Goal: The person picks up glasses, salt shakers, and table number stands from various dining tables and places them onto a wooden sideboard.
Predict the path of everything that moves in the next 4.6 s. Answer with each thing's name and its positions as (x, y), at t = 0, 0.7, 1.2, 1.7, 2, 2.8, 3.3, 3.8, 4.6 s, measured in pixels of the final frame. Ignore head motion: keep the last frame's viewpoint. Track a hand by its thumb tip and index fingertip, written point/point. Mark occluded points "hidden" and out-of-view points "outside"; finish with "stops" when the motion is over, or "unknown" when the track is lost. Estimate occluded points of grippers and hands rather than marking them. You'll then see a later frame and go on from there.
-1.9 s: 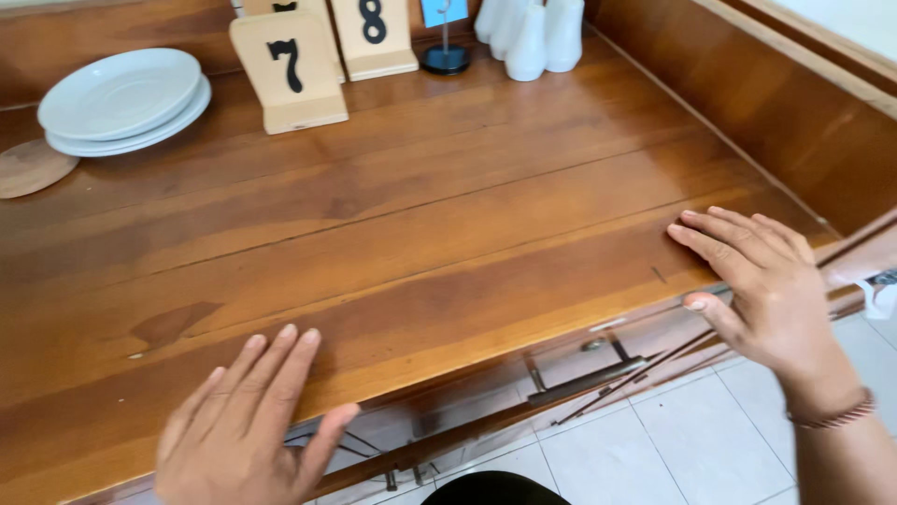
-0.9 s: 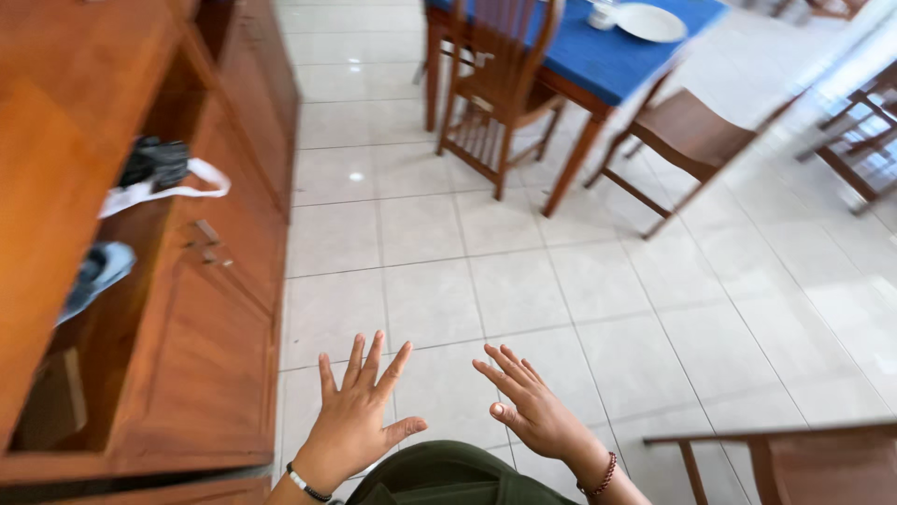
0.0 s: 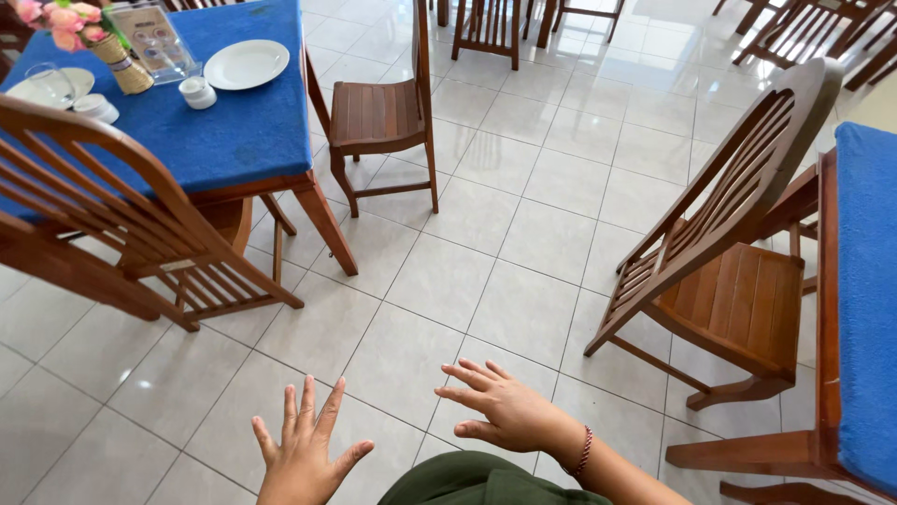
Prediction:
left hand: (375, 443)/(343, 380) (523, 316)/(513, 265) (519, 265)/(502, 230) (555, 211)/(548, 174) (557, 194)/(550, 165) (518, 161)/(505, 144) (526, 153)/(520, 133) (485, 143)/(464, 113) (337, 145)/(297, 130)
right hand: (455, 433)/(440, 393) (605, 328)/(608, 299) (596, 263)/(594, 241) (636, 261)/(639, 242) (663, 255)/(667, 244) (629, 180)/(626, 171) (638, 228)/(641, 226) (529, 122)/(522, 106) (330, 78)/(311, 65)

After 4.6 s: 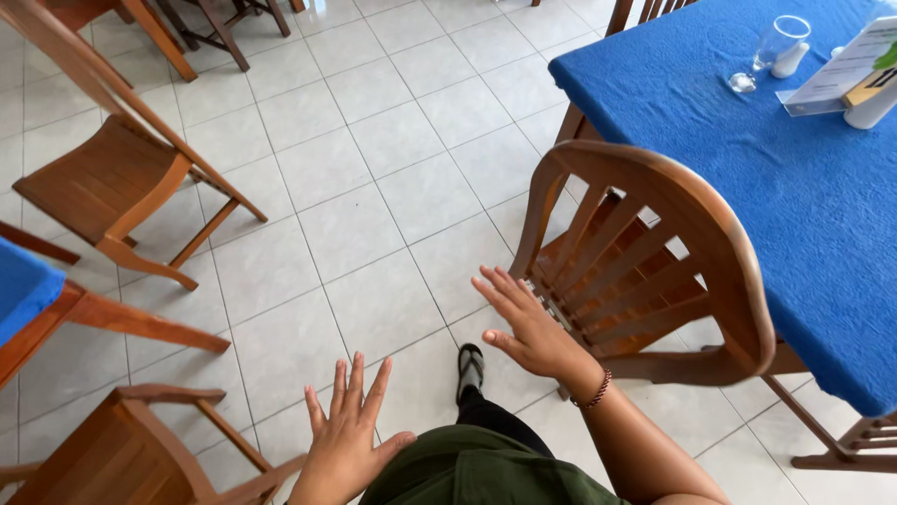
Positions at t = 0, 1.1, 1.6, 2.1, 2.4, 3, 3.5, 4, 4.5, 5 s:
clear stemmed glass: (772, 53) (772, 53) (772, 53) (772, 53) (717, 296) (604, 263) (619, 261) (639, 276) (582, 369) outside
white ceramic salt shaker: (789, 60) (789, 60) (789, 60) (789, 60) (789, 60) (789, 60) (680, 315) (622, 410) (494, 467) outside
left hand: (416, 434)/(385, 356) (336, 283)/(339, 231) (428, 266)/(446, 227) (591, 268)/(615, 233) (610, 266)/(628, 232) (615, 269)/(623, 228) (624, 282)/(626, 261) (639, 289)/(659, 274) (564, 357)/(607, 381) outside
right hand: (479, 337)/(472, 282) (478, 289)/(501, 262) (635, 330)/(672, 327) (705, 306)/(743, 309) (691, 288)/(722, 287) (635, 261)/(640, 243) (700, 266)/(716, 268) (652, 369)/(660, 365) (533, 433)/(549, 452) outside

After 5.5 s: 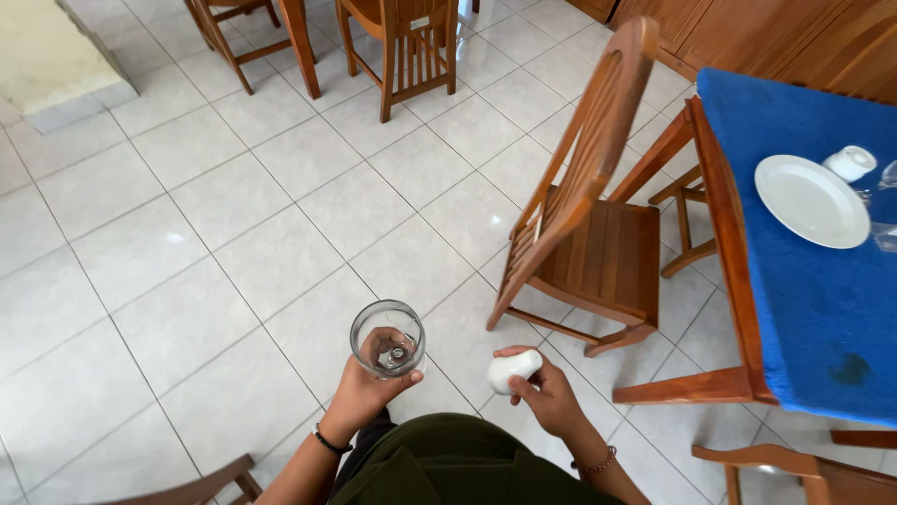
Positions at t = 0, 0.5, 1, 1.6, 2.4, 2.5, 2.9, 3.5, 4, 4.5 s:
clear stemmed glass: (388, 341) (288, 106) outside outside outside outside outside outside outside outside
white ceramic salt shaker: (513, 370) (437, 184) (520, 49) outside outside outside outside outside outside outside
left hand: (422, 375)/(406, 344) (344, 236)/(334, 217) (431, 84)/(422, 74) outside outside outside outside outside outside outside
right hand: (513, 372)/(505, 353) (444, 216)/(444, 206) (520, 87)/(520, 79) outside outside outside outside outside outside outside

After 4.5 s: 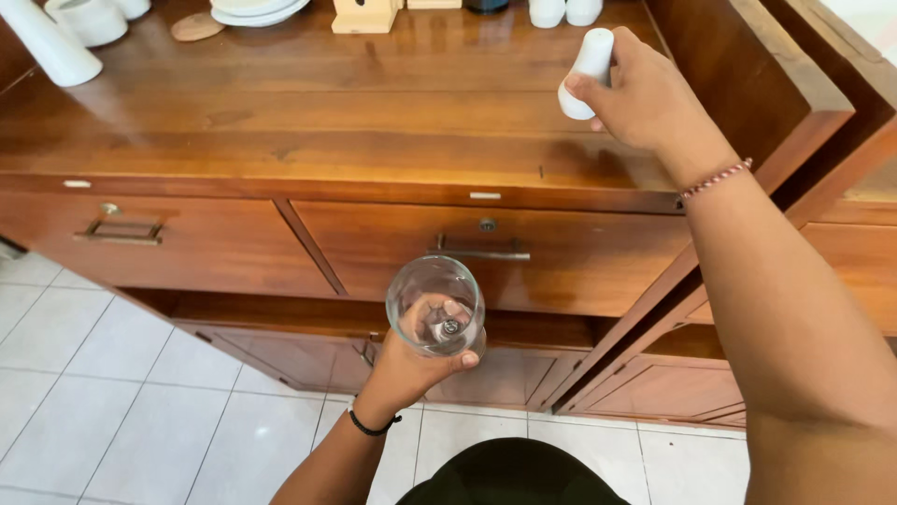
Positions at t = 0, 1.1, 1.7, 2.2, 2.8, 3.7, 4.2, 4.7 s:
clear stemmed glass: (437, 310) (428, 205) (498, 212) (726, 269) outside outside outside outside
white ceramic salt shaker: (586, 74) outside outside hidden hidden hidden hidden hidden
left hand: (474, 361)/(455, 313) (467, 301)/(457, 263) (513, 308)/(506, 260) (678, 356)/(684, 308) (817, 307)/(845, 216) (814, 216)/(803, 197) (810, 196)/(792, 180) (791, 206)/(762, 195)
right hand: (572, 79)/(593, 68) outside (537, 132)/(533, 113) (649, 347)/(666, 303) outside outside outside outside

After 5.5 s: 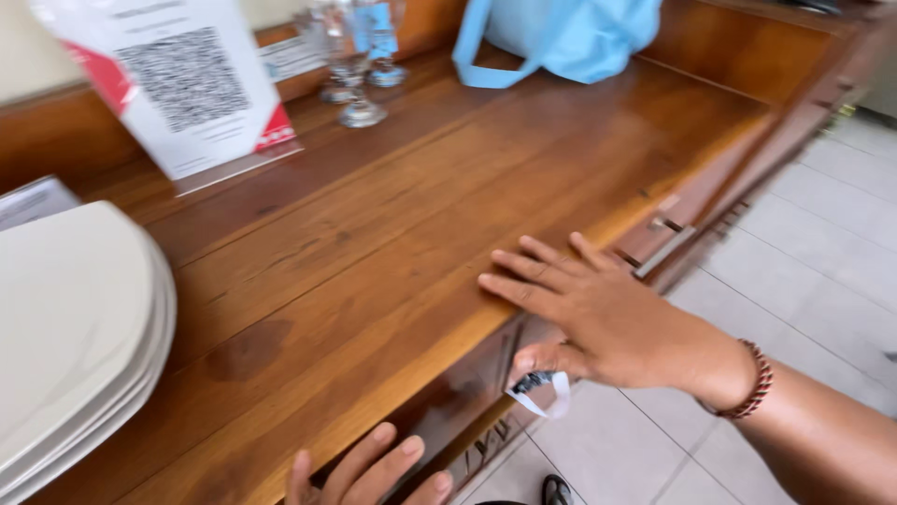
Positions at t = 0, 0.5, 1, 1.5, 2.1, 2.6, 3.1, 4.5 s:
left hand: (436, 493)/(434, 474) outside/(656, 503) outside outside unknown
right hand: (523, 364)/(496, 275) outside outside unknown

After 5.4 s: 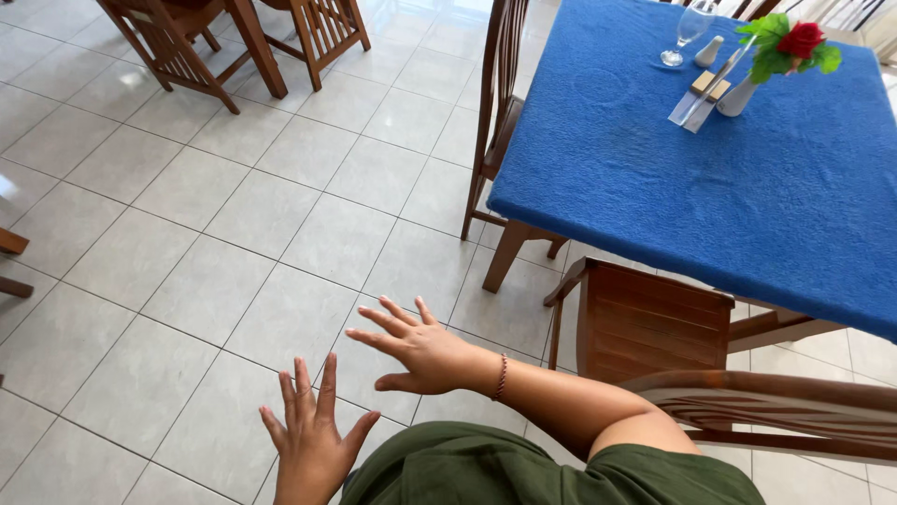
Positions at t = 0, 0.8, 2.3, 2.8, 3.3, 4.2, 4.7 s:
clear stemmed glass: (688, 31) (688, 31) (688, 31) (688, 31) (688, 31) (694, 150) (663, 140)
left hand: (378, 416)/(331, 357) (435, 321)/(437, 256) (443, 64)/(464, 32) (474, 54)/(494, 34) (503, 31)/(528, 19) (545, 37)/(574, 36) (597, 93)/(633, 102)
right hand: (377, 391)/(351, 333) (471, 328)/(478, 282) (474, 56)/(491, 43) (512, 33)/(532, 23) (596, 19)/(634, 26) (676, 158)/(697, 183) (641, 155)/(658, 164)

